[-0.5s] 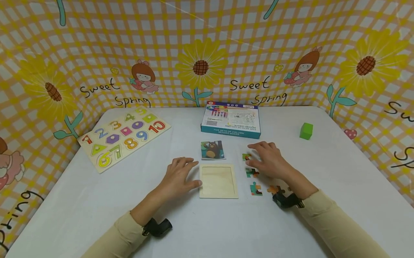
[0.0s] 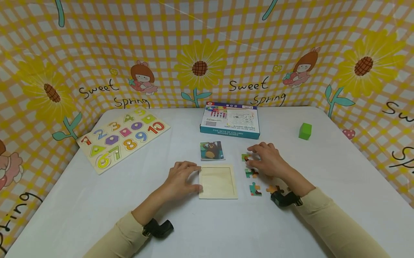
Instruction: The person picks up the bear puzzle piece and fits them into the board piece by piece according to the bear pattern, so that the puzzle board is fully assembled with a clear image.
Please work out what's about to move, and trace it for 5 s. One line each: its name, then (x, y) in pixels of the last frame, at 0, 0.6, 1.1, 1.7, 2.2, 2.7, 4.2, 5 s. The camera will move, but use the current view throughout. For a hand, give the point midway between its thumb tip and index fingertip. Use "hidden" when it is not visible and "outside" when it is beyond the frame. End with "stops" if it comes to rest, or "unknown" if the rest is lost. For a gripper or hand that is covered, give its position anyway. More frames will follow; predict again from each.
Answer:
lime green and brown corner puzzle piece: (246, 158) (246, 158) (246, 158) (245, 157) (236, 159) (224, 164) (207, 173) (207, 172)
right hand: (258, 156) (260, 158) (260, 158) (260, 157) (251, 159) (240, 164) (221, 172) (221, 171)

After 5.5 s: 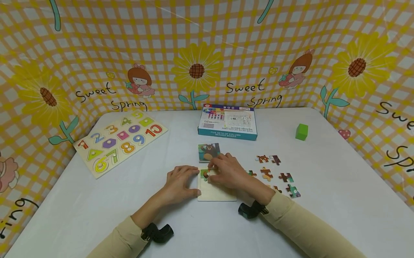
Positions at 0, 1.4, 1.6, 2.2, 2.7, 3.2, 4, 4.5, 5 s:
brown bear-face puzzle piece: (263, 159) (263, 159) (263, 159) (262, 158) (262, 159) (262, 159) (256, 156) (243, 161) (228, 168)
right hand: (220, 173) (265, 158) (268, 157) (274, 157) (275, 158) (275, 157) (269, 156) (256, 162) (241, 168)

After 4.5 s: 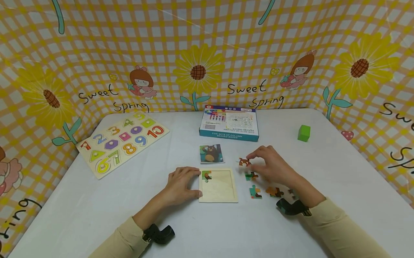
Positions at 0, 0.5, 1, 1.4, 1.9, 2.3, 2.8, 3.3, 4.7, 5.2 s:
brown bear-face puzzle piece: (245, 162) (230, 169) (222, 172) (219, 173) (216, 174) stops
right hand: (257, 163) (243, 169) (236, 172) (233, 173) (231, 174) stops

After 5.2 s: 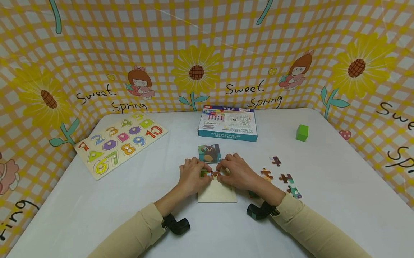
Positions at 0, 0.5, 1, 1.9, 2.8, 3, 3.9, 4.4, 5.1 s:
right hand: (228, 175) (228, 175) (228, 175) (240, 167) (279, 159) (282, 159) (288, 160) stops

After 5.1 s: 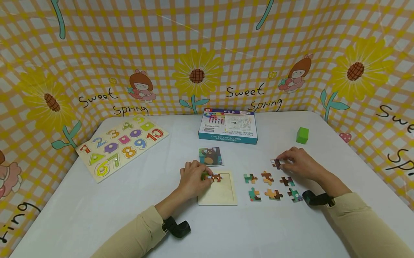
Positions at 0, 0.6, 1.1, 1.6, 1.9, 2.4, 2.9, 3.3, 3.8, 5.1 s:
purple and brown corner puzzle piece: (276, 163) (272, 163) (261, 166) (243, 174) (234, 176) (227, 177) stops
left hand: (222, 177) (223, 177) (222, 177) (223, 177) (222, 177) (222, 177) (222, 177) (223, 177) (229, 175) (231, 176)
right hand: (289, 163) (285, 163) (274, 165) (257, 173) (248, 175) (241, 175) stops

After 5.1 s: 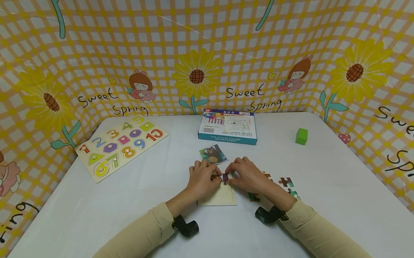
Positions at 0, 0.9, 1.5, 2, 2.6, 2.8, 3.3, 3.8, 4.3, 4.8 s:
teal and green edge puzzle piece: (249, 178) (249, 178) (249, 178) (249, 178) (249, 178) (249, 178) (249, 179) (249, 179) (247, 178) (237, 183)
left hand: (230, 176) (216, 182) (212, 189) stops
right hand: (238, 177) (238, 177) (238, 177) (238, 177) (252, 175) (257, 176) (260, 178) (261, 178) (260, 177) (250, 180)

